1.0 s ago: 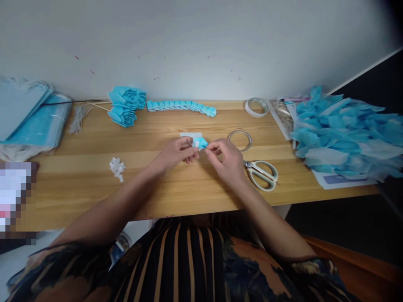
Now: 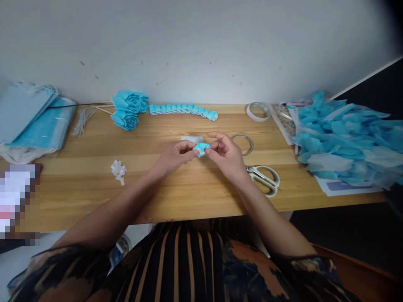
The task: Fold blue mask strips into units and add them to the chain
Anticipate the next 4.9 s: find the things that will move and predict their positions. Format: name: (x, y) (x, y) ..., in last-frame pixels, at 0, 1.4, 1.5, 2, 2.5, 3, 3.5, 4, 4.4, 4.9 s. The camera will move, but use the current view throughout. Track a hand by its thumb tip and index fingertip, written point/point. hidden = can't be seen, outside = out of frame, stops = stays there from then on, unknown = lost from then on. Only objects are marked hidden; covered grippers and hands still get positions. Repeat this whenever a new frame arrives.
folded blue mask petal unit: (201, 148) (201, 145) (202, 145) (205, 147) (207, 145) (207, 140) (201, 149) stops
left hand: (201, 152)/(197, 153) (199, 149)/(199, 147) (199, 149)/(200, 143) (198, 147)/(193, 146) (198, 148)/(192, 149) (197, 148)/(193, 155) (198, 151)/(200, 152) stops
right hand: (205, 149)/(206, 136) (205, 151)/(205, 134) (207, 151)/(206, 136) (216, 152)/(209, 151) (216, 146)/(214, 146) (208, 145)/(211, 149) (203, 154)/(206, 157) stops

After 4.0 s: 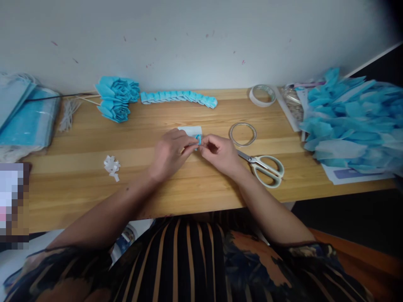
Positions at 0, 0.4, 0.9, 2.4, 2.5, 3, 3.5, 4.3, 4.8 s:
left hand: (199, 144)/(197, 147) (195, 143)/(196, 148) (197, 144)/(197, 146) (95, 160)/(101, 165) (101, 159)/(101, 166) (169, 150)/(170, 155) (197, 140)/(199, 140) (195, 143)/(197, 146) (196, 144)/(197, 147)
right hand: (201, 148)/(203, 151) (201, 148)/(203, 152) (201, 147)/(203, 151) (204, 139)/(207, 144) (204, 140)/(207, 145) (203, 139)/(207, 144) (205, 140)/(210, 146) (204, 144)/(209, 148) (203, 145)/(210, 149)

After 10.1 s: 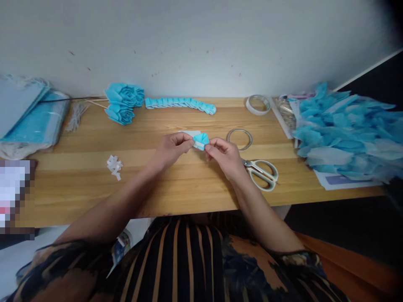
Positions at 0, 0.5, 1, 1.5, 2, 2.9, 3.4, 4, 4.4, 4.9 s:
left hand: (195, 142)/(190, 148) (198, 145)/(200, 147) (198, 146)/(198, 146) (197, 145)/(199, 148) (200, 144)/(194, 148) (197, 146)/(192, 150) (194, 136)/(192, 140) (197, 146)/(199, 148) stops

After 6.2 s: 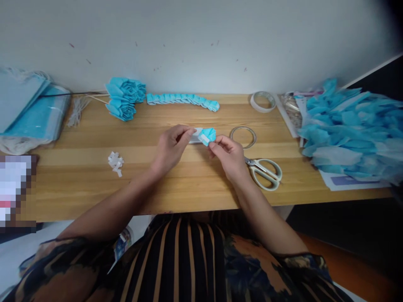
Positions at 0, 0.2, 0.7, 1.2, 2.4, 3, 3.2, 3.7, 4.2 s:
left hand: (194, 130)/(195, 135) (198, 134)/(198, 141) (196, 137)/(193, 143) (195, 139)/(193, 144) (200, 141)/(199, 145) stops
right hand: (210, 143)/(211, 149) (207, 145)/(209, 151) (207, 145)/(203, 143) (211, 143)/(211, 142) (205, 146)/(203, 148) (206, 147)/(204, 150) stops

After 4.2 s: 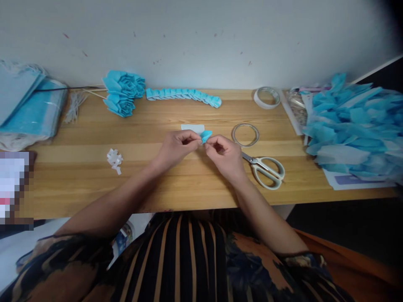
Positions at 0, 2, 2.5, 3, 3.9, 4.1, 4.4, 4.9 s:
folded blue mask petal unit: (206, 136) (200, 126) (201, 129) (228, 110) (227, 99) stops
left hand: (201, 141)/(200, 145) (191, 128)/(193, 135) (196, 130)/(191, 139) (189, 117)/(194, 118) (211, 105)/(208, 113) stops
right hand: (206, 145)/(206, 149) (103, 139)/(82, 137) (216, 119)/(210, 122) (232, 110)/(234, 117) (233, 98)/(232, 100) stops

